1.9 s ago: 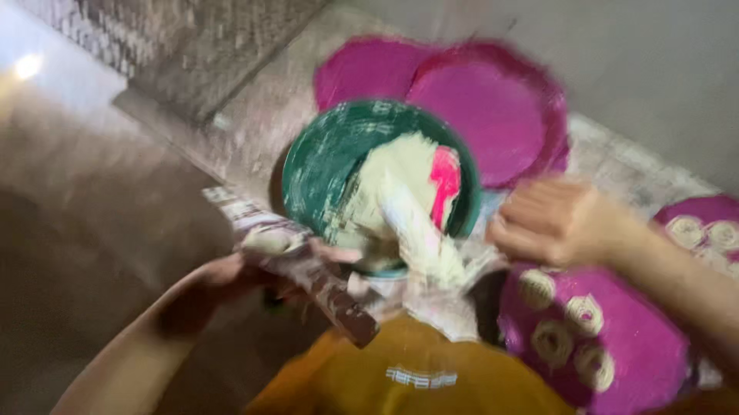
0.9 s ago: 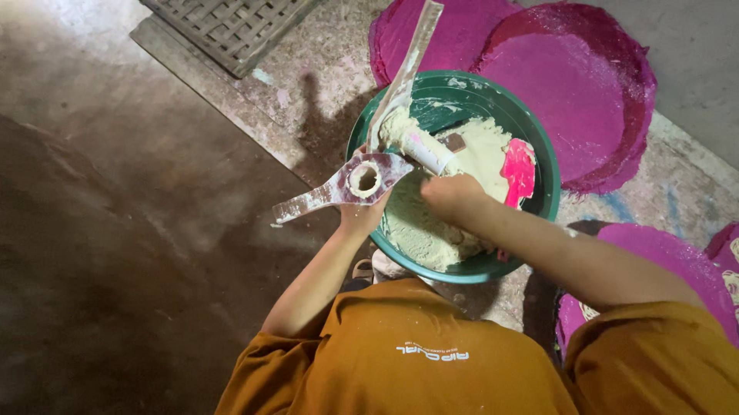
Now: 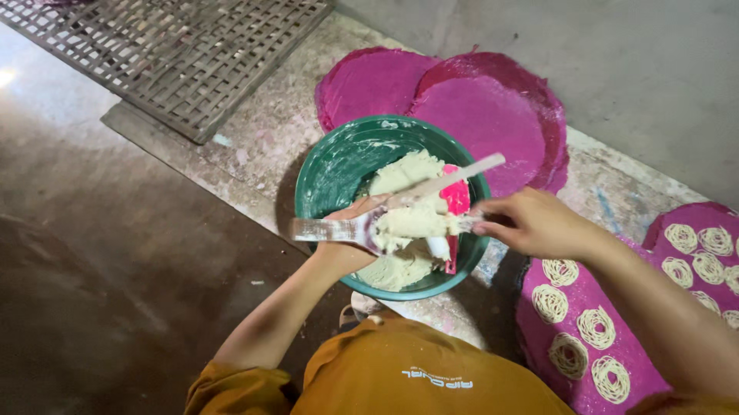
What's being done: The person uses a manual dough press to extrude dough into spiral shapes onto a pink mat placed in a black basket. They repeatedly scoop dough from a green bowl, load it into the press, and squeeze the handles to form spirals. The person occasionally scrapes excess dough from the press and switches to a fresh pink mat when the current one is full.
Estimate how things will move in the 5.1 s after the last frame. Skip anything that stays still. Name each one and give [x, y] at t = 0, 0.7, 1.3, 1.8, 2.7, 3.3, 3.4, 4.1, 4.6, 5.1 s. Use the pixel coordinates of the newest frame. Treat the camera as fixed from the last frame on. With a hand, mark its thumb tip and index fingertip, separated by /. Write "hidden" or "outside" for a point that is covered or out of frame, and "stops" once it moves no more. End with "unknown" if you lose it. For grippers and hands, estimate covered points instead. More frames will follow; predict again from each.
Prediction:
wooden dough press: [381, 219] [378, 208] [368, 205] [344, 177] [297, 132] [509, 314] [526, 356] [686, 380] outside [627, 375]
dough-covered metal spoon: [445, 222] [403, 223] [406, 228] [413, 201] [377, 237] [387, 253] stops
round pink mat with dough spirals: [595, 329] [595, 329] [595, 329] [595, 329] [595, 329] [595, 329] [595, 329] [579, 321] [555, 304] [598, 315]
black woven basket: [522, 311] [522, 311] [522, 311] [522, 311] [522, 311] [522, 311] [522, 311] [512, 360] [483, 349] [571, 376]
left hand: [394, 242]/[392, 206] [395, 232]/[394, 211] [374, 218]/[374, 191] [359, 194]/[352, 168] [320, 160]/[312, 149] [493, 333]/[501, 309] [503, 365]/[502, 332] [506, 318]/[491, 262] [485, 244]/[473, 217] [577, 249]/[622, 271]
right hand: [477, 228]/[471, 223] [434, 243]/[421, 223] [460, 240]/[443, 225] [462, 225]/[451, 207] [411, 258]/[396, 243] [563, 367]/[583, 324] [558, 408]/[588, 392] outside/[635, 382] outside outside/[598, 409]

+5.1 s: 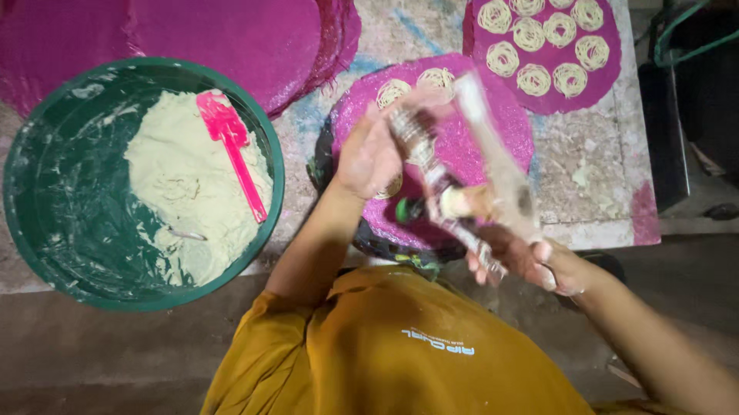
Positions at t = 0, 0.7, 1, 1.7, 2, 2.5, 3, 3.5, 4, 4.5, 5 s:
wooden dough press: [468, 198] [462, 193] [473, 183] [472, 176] [473, 166] [480, 200] [489, 164] [499, 154] [502, 138] [508, 186] [523, 186]
left hand: [367, 101]/[425, 96] [371, 126]/[385, 116] [388, 108]/[401, 106] [391, 94]/[421, 106] [405, 180]/[409, 162] [392, 118]/[450, 98] [405, 87]/[420, 92] [415, 77]/[432, 82] [442, 129]/[455, 130] [431, 104]/[475, 99] [447, 94]/[463, 117]
right hand: [541, 251]/[470, 234] [512, 222]/[482, 249] [522, 215]/[499, 245] [520, 204]/[497, 229] [519, 198]/[488, 214] [547, 218]/[495, 235] [528, 182]/[516, 222] [535, 177]/[527, 212] [538, 164]/[521, 192] [568, 208]/[530, 237] [564, 210]/[557, 250]

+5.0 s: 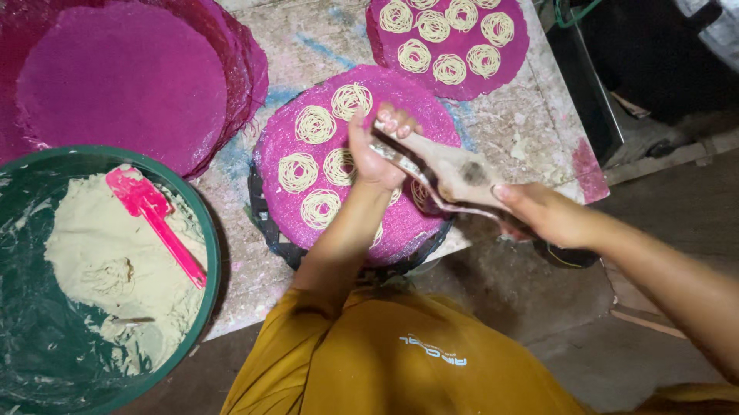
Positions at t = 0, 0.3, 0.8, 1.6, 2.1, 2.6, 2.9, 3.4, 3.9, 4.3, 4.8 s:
wooden dough press: [457, 175] [451, 158] [465, 149] [418, 132] [396, 100] [399, 84] [401, 82] [434, 64] [434, 110] [435, 103] [454, 95]
left hand: [360, 104]/[380, 123] [351, 87]/[375, 104] [384, 96]/[418, 111] [297, 59]/[341, 65] [286, 50]/[310, 68] [287, 33]/[315, 50] [332, 50]/[374, 75] [364, 121]/[345, 84] [360, 43]/[369, 69] [366, 36]/[371, 61] [398, 34]/[418, 48]
right hand: [502, 188]/[509, 227] [492, 175]/[497, 209] [505, 167]/[502, 190] [464, 135]/[456, 171] [432, 102]/[450, 130] [437, 88]/[452, 114] [437, 86]/[445, 117] [471, 79]/[465, 112] [469, 121]/[474, 145] [471, 110]/[473, 130] [491, 107]/[496, 132]

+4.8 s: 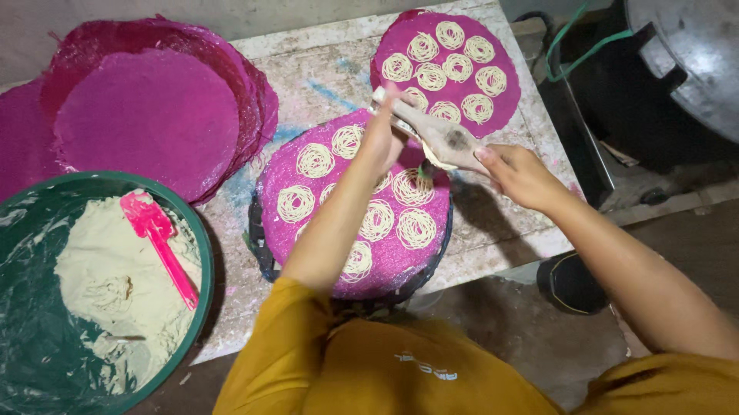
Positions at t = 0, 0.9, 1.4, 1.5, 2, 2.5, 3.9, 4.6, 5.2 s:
wooden dough press: [446, 141] [403, 153] outside outside [77, 336] outside outside outside [35, 335]
dough-covered metal spoon: [125, 338] [125, 338] [125, 338] [125, 338] [114, 331] [104, 324] outside [65, 325] [12, 360]
left hand: [395, 87]/[414, 99] [386, 168]/[403, 115] [238, 396]/[263, 349] [209, 412]/[229, 366] [127, 392]/[132, 369] outside [11, 339]/outside outside [73, 338]/[17, 315]
right hand: [479, 154]/[486, 176] [442, 193]/[449, 178] outside/[296, 370] outside/[270, 383] [27, 264]/outside [147, 283]/[158, 273] [94, 301]/[29, 290] [134, 302]/[102, 299] [96, 308]/[45, 311]

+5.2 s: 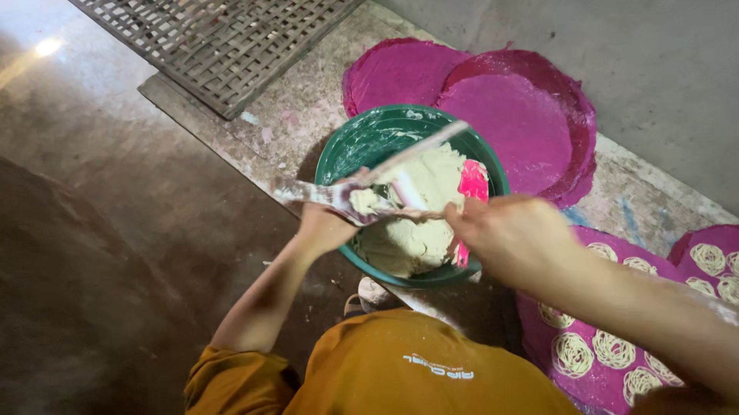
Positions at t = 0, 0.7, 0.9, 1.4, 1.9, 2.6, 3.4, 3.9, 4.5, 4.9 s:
wooden dough press: [367, 194] [351, 162] [326, 137] [549, 271] [570, 342] outside outside [632, 398] [632, 381] [636, 379]
dough-covered metal spoon: [410, 213] [387, 186] [378, 210] [382, 225] [386, 238] stops
round pink mat with dough spirals: [606, 323] [606, 323] [606, 323] [606, 323] [606, 323] [586, 324] [557, 307] [584, 307] stops
black woven basket: [520, 329] [520, 329] [520, 329] [520, 329] [520, 329] [498, 325] [501, 231] [503, 243] stops
left hand: [379, 215]/[372, 176] [359, 184]/[349, 164] [332, 162]/[322, 143] [488, 301]/[504, 289] [534, 359]/[562, 347] [492, 338]/[474, 285] [485, 251]/[477, 231] [596, 276]/[661, 287] [592, 274]/[606, 279] [601, 271]/[613, 278]
right hand: [479, 236]/[450, 209] [409, 208]/[399, 183] [414, 237]/[401, 219] [618, 281]/[648, 185] [592, 387]/[628, 357] outside outside outside outside outside

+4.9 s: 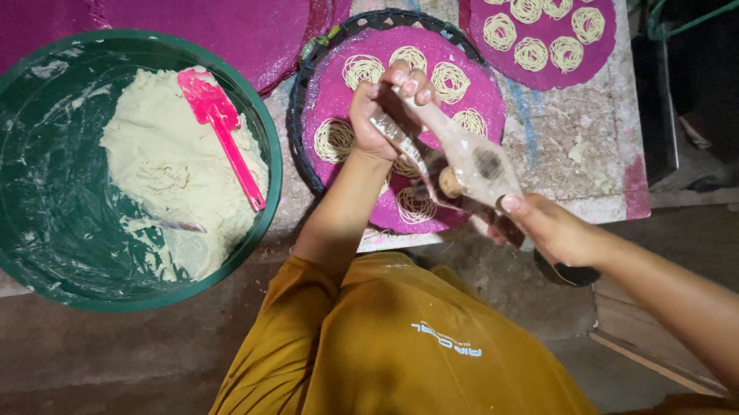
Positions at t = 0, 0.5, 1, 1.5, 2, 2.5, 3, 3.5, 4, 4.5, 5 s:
wooden dough press: [466, 171] [473, 168] [502, 164] [551, 195] [561, 184] [523, 171] [507, 159] [493, 135] [515, 134] [428, 180] [453, 175]
dough spiral: [417, 204] [417, 204] [417, 203] [400, 199] [362, 210] [315, 214] [317, 208] [314, 223] [214, 203] hidden hidden
left hand: [379, 89]/[392, 89] [388, 81]/[417, 83] [396, 211]/[417, 193] [386, 199]/[393, 185] [326, 194]/[321, 174] [321, 224]/[304, 210] [320, 205]/[312, 194] [277, 187]/[319, 168] [152, 160]/[213, 85] [281, 80]/[368, 53] [359, 103]/[375, 112]
right hand: [509, 200]/[493, 234] [522, 197]/[499, 226] [551, 213]/[496, 205] [586, 256]/[529, 207] [594, 250]/[529, 197] [558, 228]/[506, 190] [545, 222]/[491, 193] [535, 194]/[473, 169] [551, 203]/[483, 162] [503, 201]/[442, 213] [498, 199]/[493, 228]

